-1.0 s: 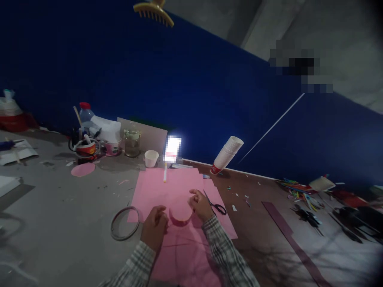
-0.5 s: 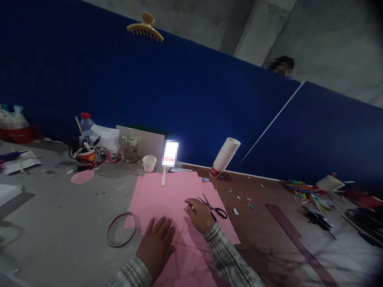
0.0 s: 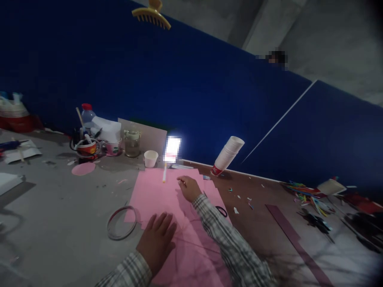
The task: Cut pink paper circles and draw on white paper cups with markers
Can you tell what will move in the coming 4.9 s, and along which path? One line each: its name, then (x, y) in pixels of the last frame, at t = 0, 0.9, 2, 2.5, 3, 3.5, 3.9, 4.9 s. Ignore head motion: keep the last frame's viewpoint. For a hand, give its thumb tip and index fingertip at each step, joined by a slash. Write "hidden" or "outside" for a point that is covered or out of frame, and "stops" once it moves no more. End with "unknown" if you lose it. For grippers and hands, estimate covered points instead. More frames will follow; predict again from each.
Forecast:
pink paper circle: (177, 214) (177, 213) (179, 213) (177, 222) stops
white marker with yellow end: (165, 172) (206, 185) (200, 199) (193, 206) (192, 207) (191, 208) (191, 207) (188, 210)
yellow marker cap: hidden (191, 183) (179, 217) (175, 240) stops
left hand: (167, 241)/(176, 224) (170, 240)/(178, 223) (175, 223)/(178, 220) (168, 239)/(171, 239) (169, 241)/(172, 240) stops
right hand: (180, 181)/(175, 179) (210, 181)/(202, 182) (200, 197)/(197, 199) (188, 204)/(186, 204) (186, 204)/(184, 210) (185, 204)/(183, 211) (184, 205)/(183, 211) (180, 209)/(178, 214)

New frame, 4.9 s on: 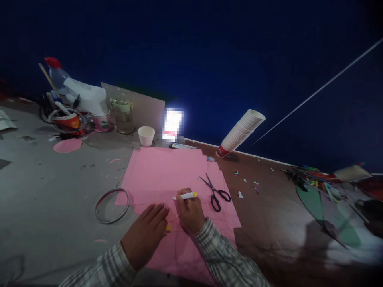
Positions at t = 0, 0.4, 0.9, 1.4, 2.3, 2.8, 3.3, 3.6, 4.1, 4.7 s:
pink paper circle: (172, 207) (171, 200) (172, 200) (172, 200) (172, 200) (171, 200) (171, 200) (170, 199) (173, 197) (171, 192)
white marker with yellow end: (186, 196) (207, 188) (196, 195) (196, 199) (190, 205) (205, 185) (187, 151) stops
yellow marker cap: (168, 229) (165, 223) (159, 195) (165, 202) (170, 213) (191, 173) (187, 143) stops
left hand: (164, 226)/(167, 224) (161, 222)/(168, 215) (162, 197)/(164, 196) (164, 203)/(168, 200) (167, 215)/(169, 209) (161, 207)/(167, 200) (163, 208)/(162, 193) (163, 207)/(163, 191) (155, 194)/(153, 185) (166, 189)/(161, 194)
right hand: (177, 195)/(175, 199) (204, 183)/(201, 185) (203, 192)/(191, 188) (200, 190)/(188, 196) (187, 197)/(175, 206) (197, 183)/(193, 176) (182, 165)/(187, 149) (178, 196)/(178, 182) (186, 193)/(185, 182) (199, 186)/(199, 177)

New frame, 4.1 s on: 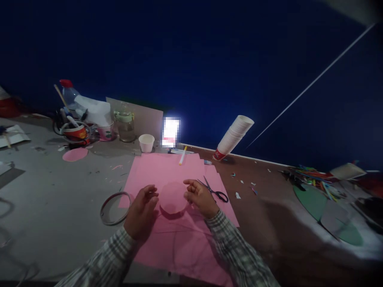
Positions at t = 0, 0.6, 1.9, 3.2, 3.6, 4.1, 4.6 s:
pink paper circle: (173, 198) (171, 194) (171, 189) (162, 179) (165, 181) stops
black-handled scissors: (212, 191) (212, 191) (226, 197) (177, 205) (186, 199) (182, 206) (180, 206)
left hand: (156, 195)/(154, 187) (166, 190)/(161, 196) (169, 187)/(162, 191) (159, 178)/(157, 182) (161, 175)/(159, 179) (159, 178)/(158, 170) (160, 178)/(158, 170)
right hand: (185, 194)/(184, 184) (196, 187)/(197, 179) (227, 206)/(224, 196) (172, 217)/(172, 210) (181, 210)/(180, 204) (180, 221)/(176, 215) (177, 222)/(175, 215)

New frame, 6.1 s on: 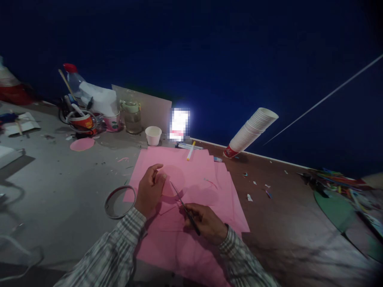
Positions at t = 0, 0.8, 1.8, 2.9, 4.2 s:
pink paper circle: (171, 180) (165, 177) (182, 196) (177, 187) (177, 193)
black-handled scissors: (184, 206) (194, 210) (203, 188) stops
white and blue glue tube: (218, 159) (218, 159) (218, 159) (215, 153) (197, 199)
left hand: (165, 174)/(163, 166) (159, 171)/(157, 164) (178, 187)/(178, 175) (170, 182)/(173, 171) (189, 202)/(199, 201)
right hand: (182, 224)/(178, 215) (192, 224)/(188, 215) (185, 193)/(188, 200) (218, 162)/(213, 159) (205, 194)/(200, 194)

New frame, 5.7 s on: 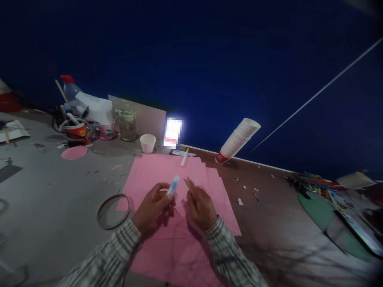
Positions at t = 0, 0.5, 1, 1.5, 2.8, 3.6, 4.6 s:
white and blue glue tube: (174, 186) (204, 190) (204, 196) (191, 191) (190, 195) (184, 196) (188, 193)
left hand: (176, 194)/(172, 190) (167, 202)/(173, 190) (164, 197)/(170, 190) (168, 201)/(167, 195) (172, 205)/(174, 195) (172, 205)/(173, 195) (175, 212)/(175, 196)
right hand: (190, 197)/(184, 179) (196, 193)/(198, 184) (205, 193)/(199, 189) (189, 192)/(187, 185) (187, 195)/(185, 193) (181, 195)/(180, 196) (186, 191)/(183, 195)

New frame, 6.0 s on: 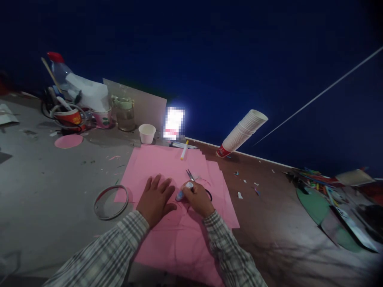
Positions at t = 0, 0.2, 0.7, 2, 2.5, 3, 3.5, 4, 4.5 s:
white and blue glue tube: (184, 191) (184, 187) (185, 191) (185, 187) (186, 191) (200, 177) (193, 182) (183, 190) (181, 193)
left hand: (174, 204)/(173, 188) (174, 204)/(174, 187) (174, 204)/(174, 188) (174, 204)/(175, 188) (174, 204)/(174, 189) (172, 198)/(172, 187) (166, 187)/(171, 183) (166, 190)/(170, 189) (166, 191)/(170, 189)
right hand: (182, 185)/(181, 191) (183, 184)/(181, 188) (183, 185)/(181, 192) (184, 185)/(182, 188) (183, 187)/(183, 193) (201, 176)/(199, 171) (192, 183)/(189, 176) (181, 188)/(180, 189) (179, 189)/(178, 192)

